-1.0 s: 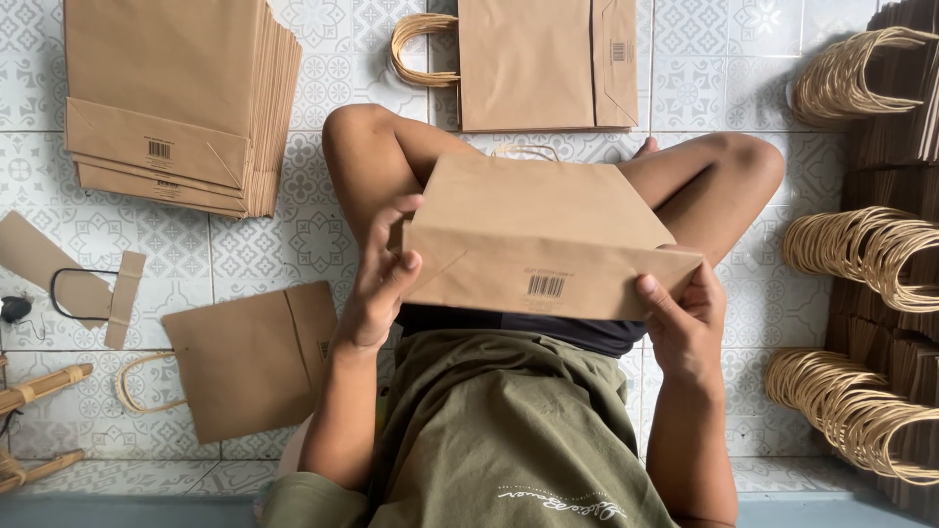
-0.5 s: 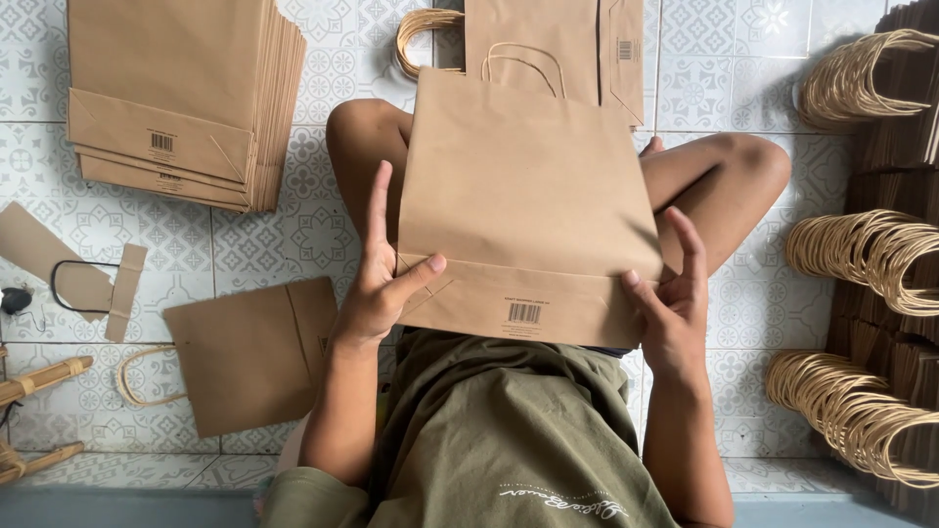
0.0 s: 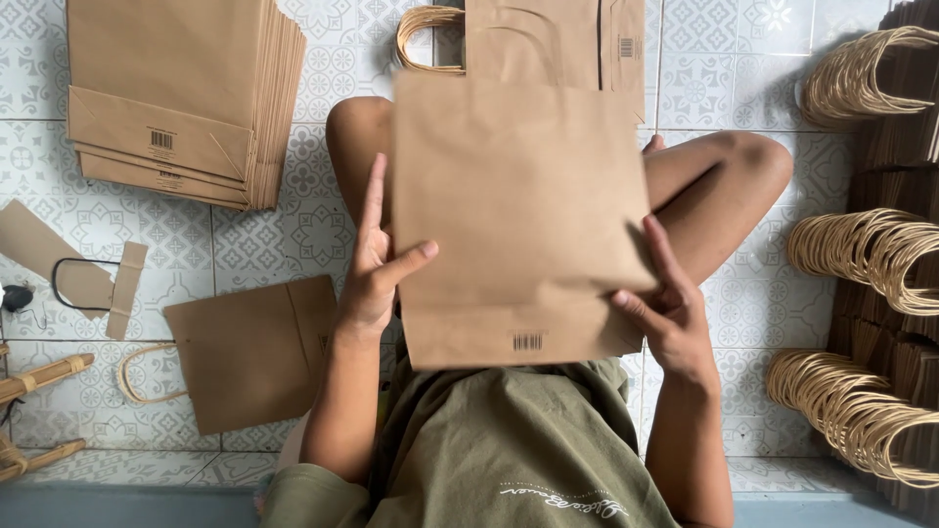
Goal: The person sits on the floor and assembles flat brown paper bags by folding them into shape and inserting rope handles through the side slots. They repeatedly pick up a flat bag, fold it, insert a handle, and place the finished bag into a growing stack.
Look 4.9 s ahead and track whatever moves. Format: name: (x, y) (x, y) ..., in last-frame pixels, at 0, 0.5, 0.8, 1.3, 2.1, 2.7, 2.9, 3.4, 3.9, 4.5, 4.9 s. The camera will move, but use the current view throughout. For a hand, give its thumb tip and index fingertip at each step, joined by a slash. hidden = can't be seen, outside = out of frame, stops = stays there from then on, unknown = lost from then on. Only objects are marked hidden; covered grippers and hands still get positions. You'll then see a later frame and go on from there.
brown paper bag with rope handles: (521, 223) (532, 247) (544, 278) (549, 259) (534, 276) (493, 200) (501, 182) (579, 200) (590, 226) (596, 221) (645, 179)
left hand: (437, 243)/(380, 149) (435, 236)/(419, 198) (465, 247)/(440, 205) (405, 229)/(425, 209) (471, 268)/(457, 245) (318, 187)/(279, 175) (329, 181)/(303, 176) (270, 195)/(329, 168) (240, 206)/(264, 244) (279, 227)/(267, 225) (388, 178)/(401, 181)
right hand: (619, 289)/(657, 210) (634, 294)/(650, 246) (660, 268)/(676, 251) (740, 268)/(730, 270) (631, 282)/(647, 274) (689, 296)/(645, 262) (699, 279)/(683, 241) (717, 251)/(709, 253) (747, 245)/(735, 246) (763, 235)/(748, 239) (792, 181)/(779, 193)

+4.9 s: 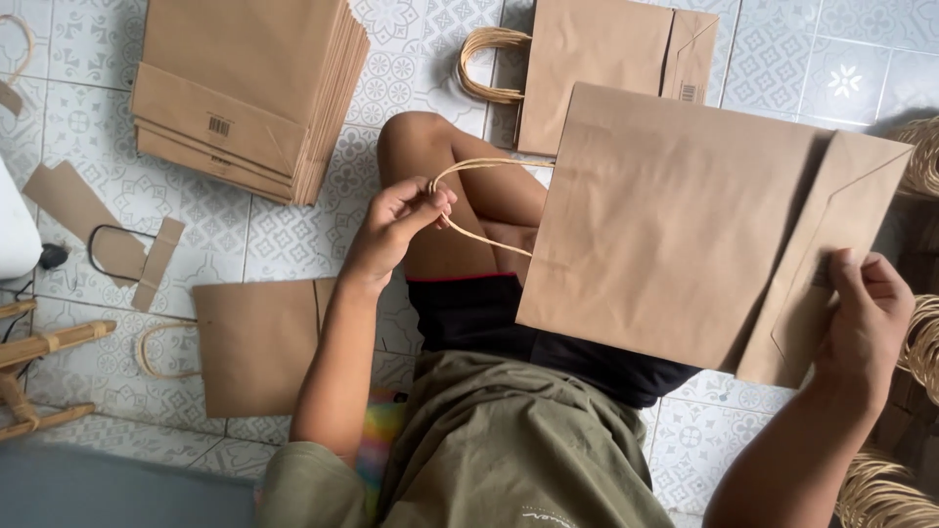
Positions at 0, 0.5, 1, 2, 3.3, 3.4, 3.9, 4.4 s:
brown paper bag with rope handles: (701, 235) (652, 71) (629, 50) (612, 64) (618, 74) (619, 74) (610, 75) (572, 60)
left hand: (443, 201)/(454, 204) (467, 56)/(465, 39) (471, 46)/(469, 37) (462, 76)/(456, 60) (463, 74)/(458, 65) (464, 75)/(459, 66) (468, 76)/(461, 56) (345, 77)/(349, 69)
right hand: (851, 254)/(834, 262) (759, 78)/(764, 76) (711, 57)/(728, 61) (677, 73)/(705, 84) (671, 88)/(683, 95) (671, 89)/(684, 94) (657, 88)/(692, 94) (575, 113)/(575, 117)

